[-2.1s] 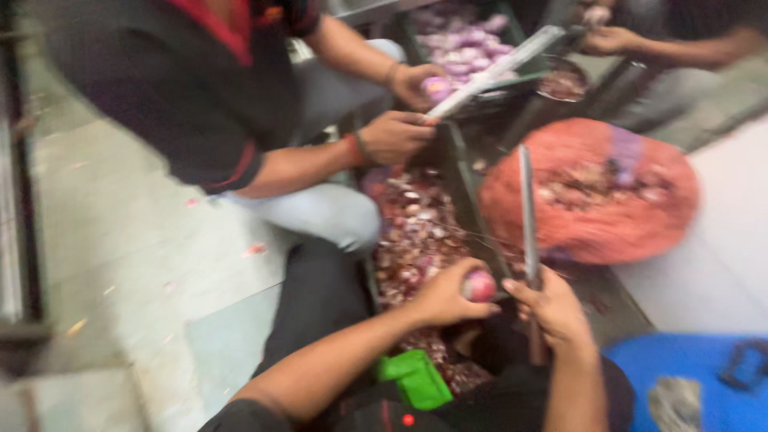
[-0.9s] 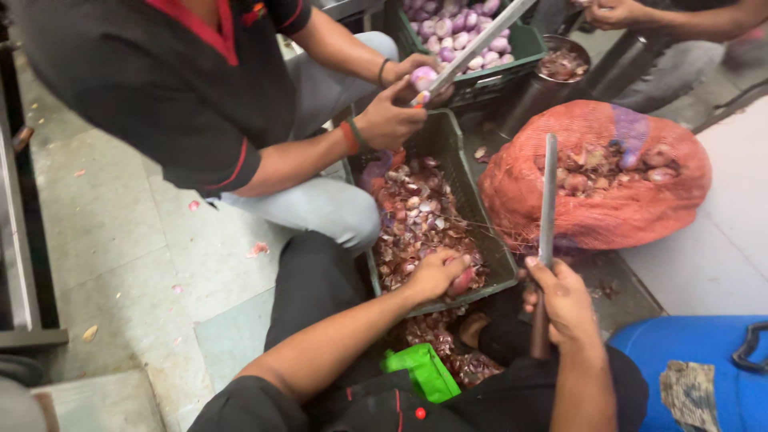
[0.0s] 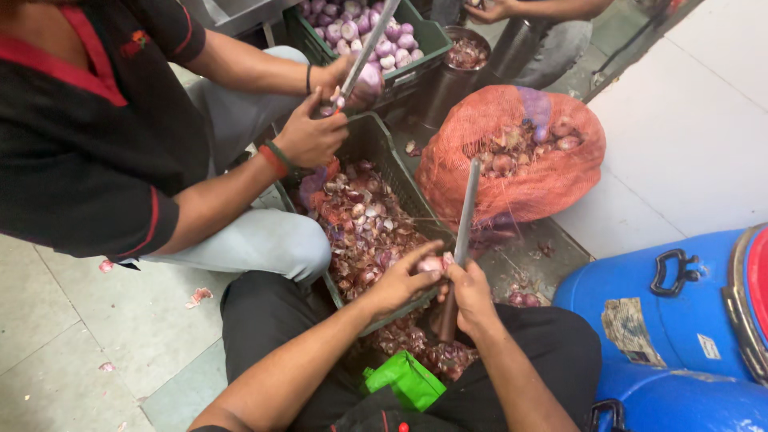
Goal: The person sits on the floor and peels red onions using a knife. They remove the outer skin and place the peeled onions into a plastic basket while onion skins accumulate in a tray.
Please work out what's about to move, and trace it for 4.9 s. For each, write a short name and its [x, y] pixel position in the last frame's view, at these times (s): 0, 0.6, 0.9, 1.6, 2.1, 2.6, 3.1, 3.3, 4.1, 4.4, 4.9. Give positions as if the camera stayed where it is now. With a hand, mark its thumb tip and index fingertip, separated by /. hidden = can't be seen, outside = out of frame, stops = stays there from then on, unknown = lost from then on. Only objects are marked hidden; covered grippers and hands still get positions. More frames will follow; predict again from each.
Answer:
long knife with brown handle: [462, 246] [464, 240] [490, 234] [439, 242] [426, 249] [438, 229] [395, 310] [448, 218] [402, 226] [420, 231] [431, 212]
red onion: [431, 266] [401, 249] [401, 237] [417, 267] [412, 269] [437, 270] [415, 238] [423, 234] [438, 252] [445, 255] [439, 257]
left hand: [436, 276]/[440, 247] [387, 227]/[406, 234] [387, 218]/[403, 220] [417, 239]/[440, 247] [414, 248]/[431, 260] [423, 249]/[448, 261] [396, 228]/[416, 231] [410, 236]/[421, 228] [440, 273]/[444, 237] [444, 284]/[449, 230] [439, 282]/[433, 232]
right hand: [446, 261]/[444, 259] [447, 266]/[448, 257] [466, 250]/[468, 246] [448, 288]/[443, 308] [441, 309]/[439, 322] [448, 274]/[438, 286] [401, 315]/[427, 320] [471, 270]/[461, 270] [445, 268]/[462, 280] [450, 272]/[468, 282] [443, 277]/[475, 268]

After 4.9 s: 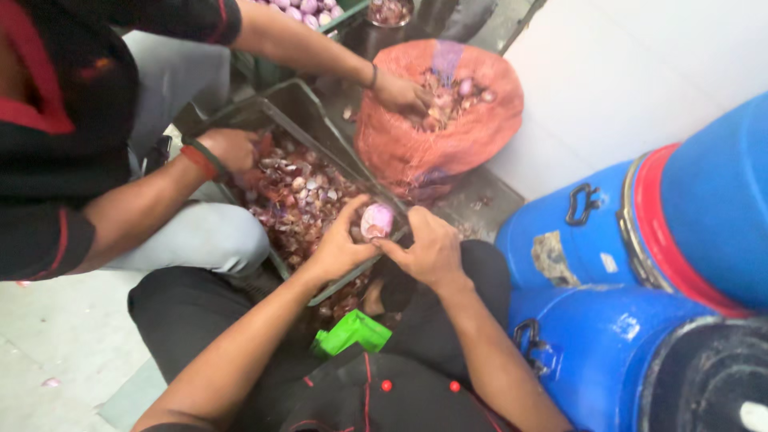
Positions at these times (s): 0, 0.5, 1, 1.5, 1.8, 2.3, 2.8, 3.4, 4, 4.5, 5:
long knife with brown handle: [354, 178] [326, 209] [318, 204] [426, 153] [405, 158] [398, 167] [399, 166] [442, 150] [352, 174] [343, 192] [361, 182]
red onion: [377, 222] [370, 216] [346, 205] [326, 216] [328, 220] [330, 224] [334, 227] [361, 221] [364, 220] [367, 232] [373, 224]
left hand: [380, 246]/[369, 198] [357, 222]/[371, 196] [327, 196]/[362, 206] [312, 198]/[351, 203] [315, 196]/[347, 205] [302, 192]/[341, 205] [317, 201]/[344, 215] [364, 234]/[357, 207] [364, 240]/[368, 197] [372, 252]/[374, 210] [378, 251]/[372, 202]
right hand: [377, 240]/[407, 226] [372, 231]/[394, 235] [373, 243]/[394, 245] [417, 208]/[410, 208] [400, 209]/[401, 209] [389, 211]/[398, 217] [391, 220]/[400, 226] [428, 214]/[421, 217] [395, 224]/[400, 231] [392, 230]/[401, 236] [381, 242]/[392, 221]

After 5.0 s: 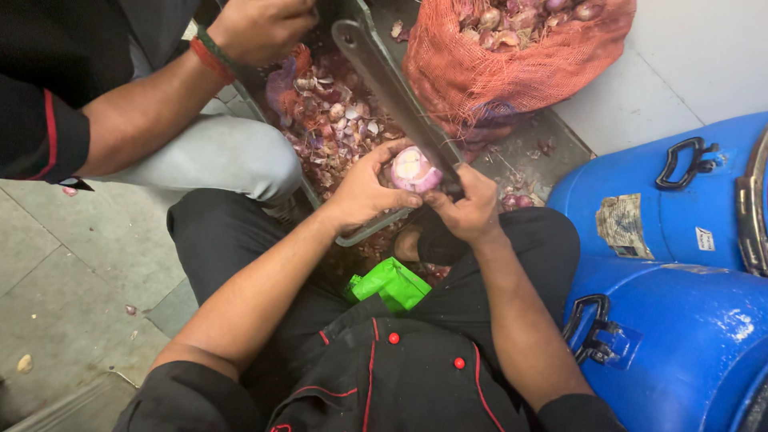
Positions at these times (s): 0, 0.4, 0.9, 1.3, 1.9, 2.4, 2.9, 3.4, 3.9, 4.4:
long knife with brown handle: [408, 118] [457, 98] [467, 106] [469, 110] [472, 97] [411, 95] [472, 123] [476, 124] [473, 117] [429, 115]
red onion: [415, 170] [415, 174] [402, 166] [378, 136] [377, 134] [384, 151] [414, 166] [413, 165] [410, 159] [415, 156]
purple onion half: hidden hidden hidden [420, 172] [418, 172] [380, 201] [389, 190] [401, 205] stops
left hand: [418, 203]/[416, 144] [406, 192]/[404, 147] [406, 180]/[399, 152] [371, 139]/[380, 129] [361, 136]/[382, 129] [386, 153]/[392, 142] [412, 188]/[414, 148] [408, 175]/[411, 150] [405, 171]/[408, 144] [400, 158]/[427, 150]
right hand: [423, 193]/[438, 170] [438, 190]/[445, 167] [435, 181]/[447, 163] [436, 182]/[448, 165] [434, 184]/[447, 165] [395, 186]/[402, 178] [435, 170]/[442, 159] [430, 173]/[448, 157] [438, 166]/[451, 158] [417, 181]/[432, 173]

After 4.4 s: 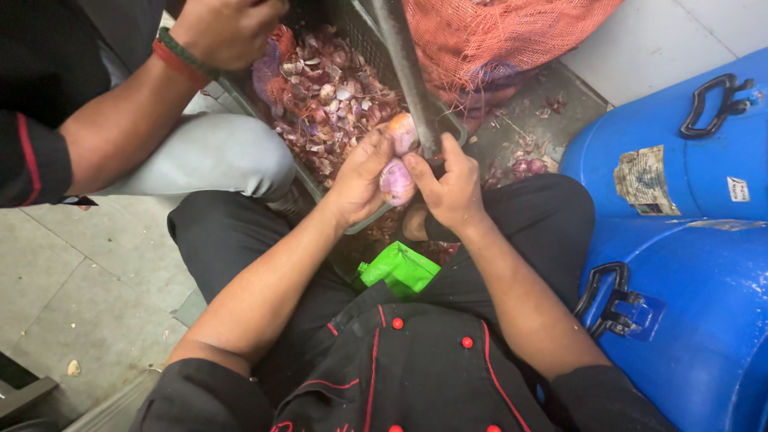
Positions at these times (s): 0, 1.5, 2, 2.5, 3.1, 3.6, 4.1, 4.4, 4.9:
long knife with brown handle: [412, 84] [422, 96] [404, 88] [362, 127] [337, 161] [388, 106] [404, 77] [360, 121] [388, 116]
red onion: [402, 132] [411, 141] [409, 144] [411, 138] [399, 144] [393, 140] [375, 128] [370, 125] [380, 118]
purple onion half: [397, 182] [402, 185] [396, 181] [392, 178] [378, 184] [388, 189] [377, 172] [379, 166] [386, 158]
left hand: [385, 136]/[415, 123] [405, 163]/[411, 126] [403, 166]/[407, 127] [388, 151]/[404, 126] [376, 145]/[399, 135] [370, 142]/[408, 134] [360, 136]/[373, 114] [363, 119]/[368, 108] [365, 115]/[380, 115]
right hand: [408, 158]/[424, 147] [419, 152]/[447, 141] [415, 160]/[447, 140] [415, 158]/[440, 161] [398, 176]/[428, 176] [393, 156]/[430, 154] [377, 143]/[416, 125] [375, 140]/[409, 135] [386, 125]/[414, 122]

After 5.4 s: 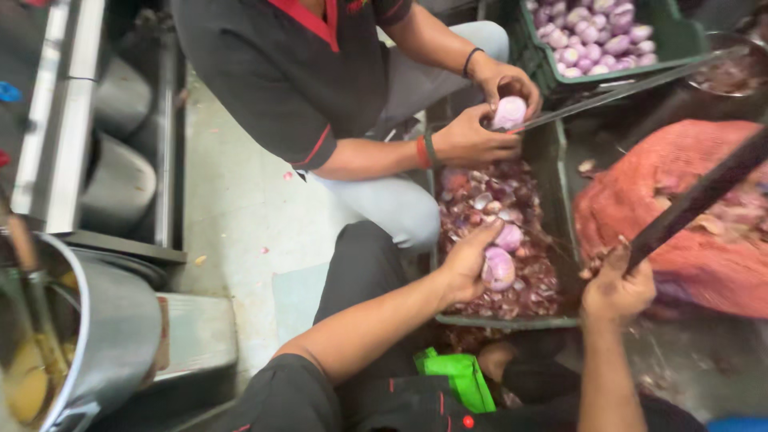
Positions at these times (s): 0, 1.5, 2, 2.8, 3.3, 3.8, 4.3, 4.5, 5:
long knife with brown handle: [684, 210] [763, 193] [743, 210] [692, 198] [640, 179] [620, 181] [651, 193] [648, 194] [725, 237]
red onion: [508, 238] [681, 178] [643, 214] [591, 226] [554, 204] [549, 221] [577, 252] [590, 250] hidden
left hand: [495, 215]/[511, 223] [689, 178]/[702, 144] [645, 234]/[646, 165] [594, 249]/[588, 200] [558, 229]/[559, 183] [548, 233]/[553, 203] [542, 234]/[544, 220] [557, 241]/[558, 219] [495, 227]/[488, 231]
right hand: [620, 238]/[615, 236] [705, 207]/[711, 190] [683, 210]/[714, 196] [629, 223]/[655, 208] [587, 238]/[613, 208] [571, 229]/[595, 204] [598, 224]/[625, 204] [597, 228]/[618, 208] [684, 237]/[712, 232]

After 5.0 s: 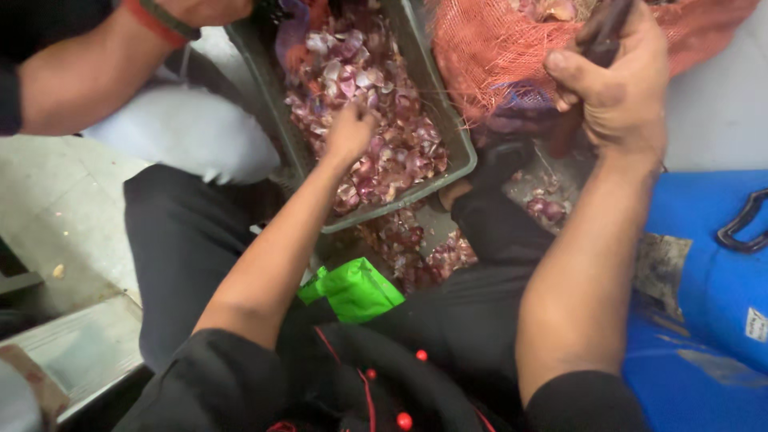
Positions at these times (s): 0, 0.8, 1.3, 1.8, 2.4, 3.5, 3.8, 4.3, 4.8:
long knife with brown handle: [600, 42] [584, 29] [583, 34] [498, 79] [490, 61] [423, 69] [427, 71] [472, 78] [395, 75]
red onion: hidden hidden [416, 115] [384, 154] [390, 136] [401, 152] [404, 147] [381, 135] [395, 135]
left hand: [374, 112]/[371, 120] [424, 134]/[422, 133] [419, 118]/[419, 83] [389, 162]/[369, 99] [387, 155]/[387, 118] [396, 164]/[401, 134] [390, 157]/[401, 128] [365, 139]/[386, 110] [383, 141]/[397, 114]
right hand: [554, 59]/[587, 39] [536, 61]/[561, 45] [543, 71]/[565, 35] [431, 154]/[473, 109] [457, 153]/[468, 120] [422, 154]/[438, 126] [420, 148]/[438, 112] [448, 133]/[465, 118] [397, 159]/[417, 127]

